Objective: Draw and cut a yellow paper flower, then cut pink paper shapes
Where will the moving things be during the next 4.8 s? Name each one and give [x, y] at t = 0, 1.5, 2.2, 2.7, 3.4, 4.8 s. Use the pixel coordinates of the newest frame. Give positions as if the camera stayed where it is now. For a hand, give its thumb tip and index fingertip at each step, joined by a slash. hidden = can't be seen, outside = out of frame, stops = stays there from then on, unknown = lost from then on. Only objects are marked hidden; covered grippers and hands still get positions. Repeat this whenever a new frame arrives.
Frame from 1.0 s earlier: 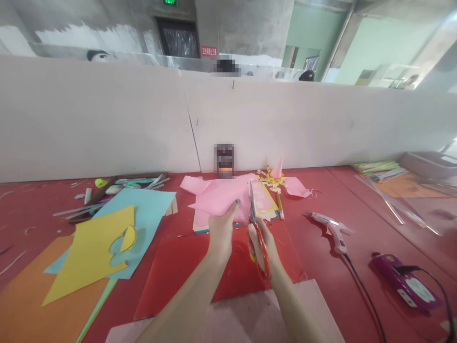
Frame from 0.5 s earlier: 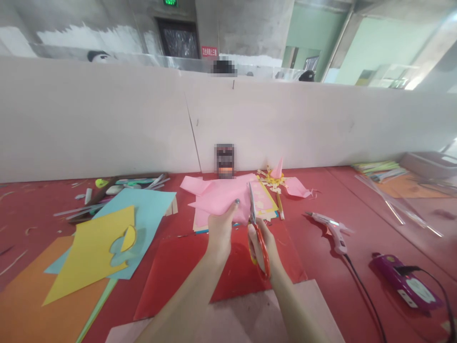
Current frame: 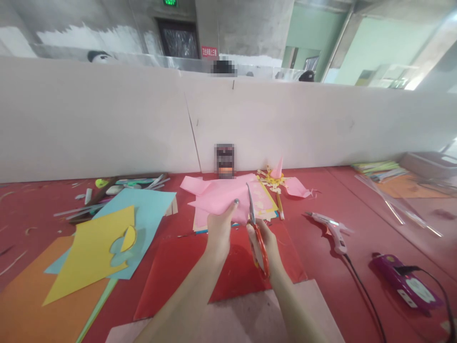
pink paper cone: [223, 197] [231, 211] [216, 219] [232, 223] [230, 223] [242, 211]
left hand: [236, 202]/[233, 203] [223, 195]/[226, 195] [210, 191]/[221, 198] [230, 203]/[229, 199] [220, 194]/[225, 199] [243, 207]/[240, 200]

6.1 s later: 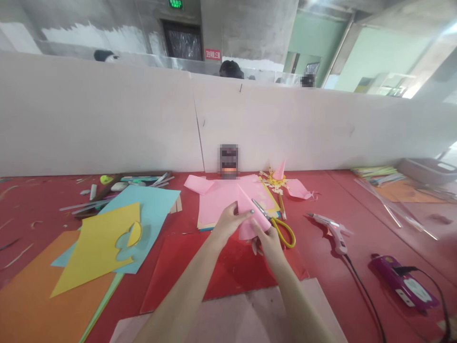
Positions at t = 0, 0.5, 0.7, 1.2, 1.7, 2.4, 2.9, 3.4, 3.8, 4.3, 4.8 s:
left hand: [253, 210]/[251, 204] [253, 210]/[252, 206] [254, 211]/[253, 207] [252, 208]/[249, 204] [251, 209]/[250, 205] [251, 208]/[249, 204] [253, 208]/[249, 203] [251, 209]/[248, 205] [251, 208]/[248, 206] [246, 201]/[238, 199] [254, 213]/[248, 205]
right hand: [253, 221]/[251, 237] [252, 221]/[247, 230] [253, 220]/[247, 227] [252, 221]/[248, 234] [253, 220]/[246, 225] [254, 220]/[250, 232] [255, 219]/[253, 237] [254, 220]/[254, 235] [256, 221]/[255, 235] [247, 228]/[243, 244] [248, 228]/[244, 244]

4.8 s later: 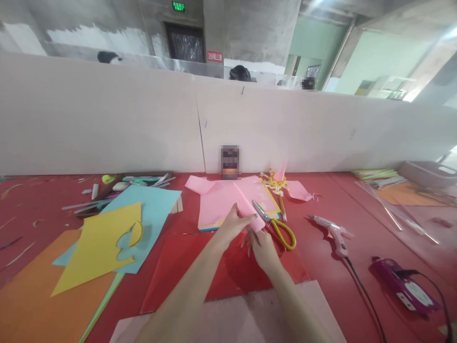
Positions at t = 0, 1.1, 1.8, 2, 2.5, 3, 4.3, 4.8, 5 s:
pink paper cone: [248, 210] [244, 207] [243, 208] [243, 209] [237, 213] [238, 214] [237, 216] [238, 217] [221, 202]
left hand: [255, 214]/[249, 206] [252, 211]/[247, 203] [249, 206]/[246, 202] [250, 206]/[247, 199] [239, 196]/[238, 200] [241, 198]/[236, 199] [219, 187]/[230, 188] [226, 191]/[227, 190] [207, 185]/[208, 182]
right hand: [249, 229]/[245, 245] [256, 220]/[255, 235] [256, 220]/[254, 232] [255, 220]/[255, 231] [249, 224]/[248, 233] [249, 226]/[253, 236] [251, 224]/[252, 234] [253, 223]/[253, 229] [253, 222]/[248, 224]

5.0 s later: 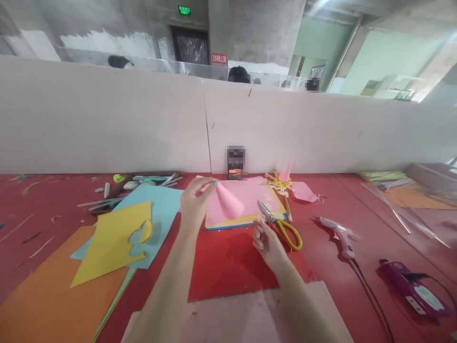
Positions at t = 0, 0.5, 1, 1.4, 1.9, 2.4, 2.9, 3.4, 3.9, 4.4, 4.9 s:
yellow-handled scissors: [279, 223] [279, 223] [279, 223] [279, 223] [274, 220] [277, 221] [286, 219] [297, 220] [297, 220] [299, 220] [300, 220]
pink paper cone: [228, 201] [200, 199] [192, 203] stops
left hand: [216, 184]/[216, 181] [196, 184]/[197, 182] [188, 188]/[186, 186] [187, 190]/[184, 186] [224, 202]/[225, 192] [235, 223]/[238, 212] [236, 224]/[237, 212] [235, 224]/[238, 211] [259, 248]/[252, 219] [253, 255]/[251, 226] [238, 223]/[240, 212]
right hand: [260, 220]/[255, 223] [260, 221]/[254, 224] [259, 222]/[254, 224] [262, 220]/[259, 225] [277, 232]/[277, 224] [281, 233]/[281, 222] [290, 232]/[291, 223] [302, 230]/[305, 231] [299, 229]/[305, 233] [304, 229]/[302, 229] [259, 214]/[250, 214]

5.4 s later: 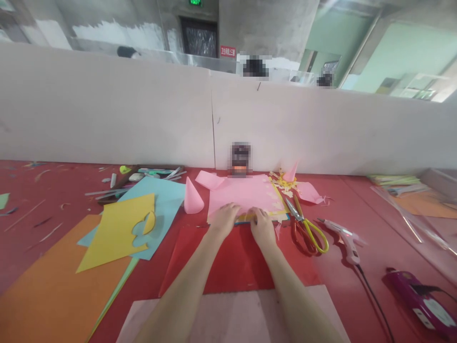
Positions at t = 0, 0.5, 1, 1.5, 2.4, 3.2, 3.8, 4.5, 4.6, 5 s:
uncut yellow paper sheet: hidden hidden [268, 214] [268, 214] [268, 214] [268, 214] [268, 214] [257, 208] stops
right hand: [255, 218]/[248, 212] [251, 215]/[261, 207] [252, 211]/[249, 207] [252, 213]/[248, 217] [251, 217]/[243, 216] [254, 216]/[248, 214] [281, 215]/[277, 209] [283, 215]/[277, 209] [283, 215]/[277, 209] [270, 215]/[263, 217]

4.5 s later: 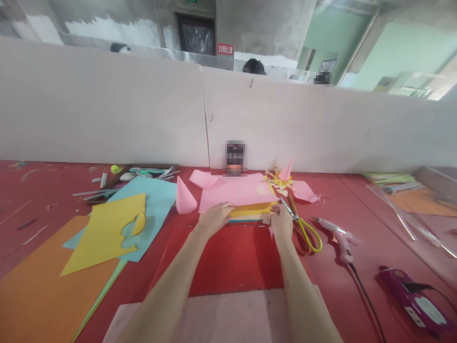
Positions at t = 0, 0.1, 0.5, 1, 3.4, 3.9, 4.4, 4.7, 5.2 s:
uncut yellow paper sheet: [250, 209] [250, 209] [247, 210] [247, 194] [231, 248] [228, 223] [233, 222] [235, 223] [239, 210]
large pink paper sheet: [235, 191] [235, 192] [234, 192] [229, 187] [263, 199] stops
left hand: [229, 217]/[236, 209] [230, 217]/[235, 209] [228, 214]/[236, 211] [225, 204]/[228, 205] unknown
right hand: [277, 215]/[271, 208] [277, 215]/[271, 209] [264, 215]/[256, 217] [257, 205]/[253, 204] [271, 230]/[266, 234] [254, 218]/[251, 218] [259, 217]/[255, 211] [262, 218]/[258, 212] [266, 213]/[265, 207]

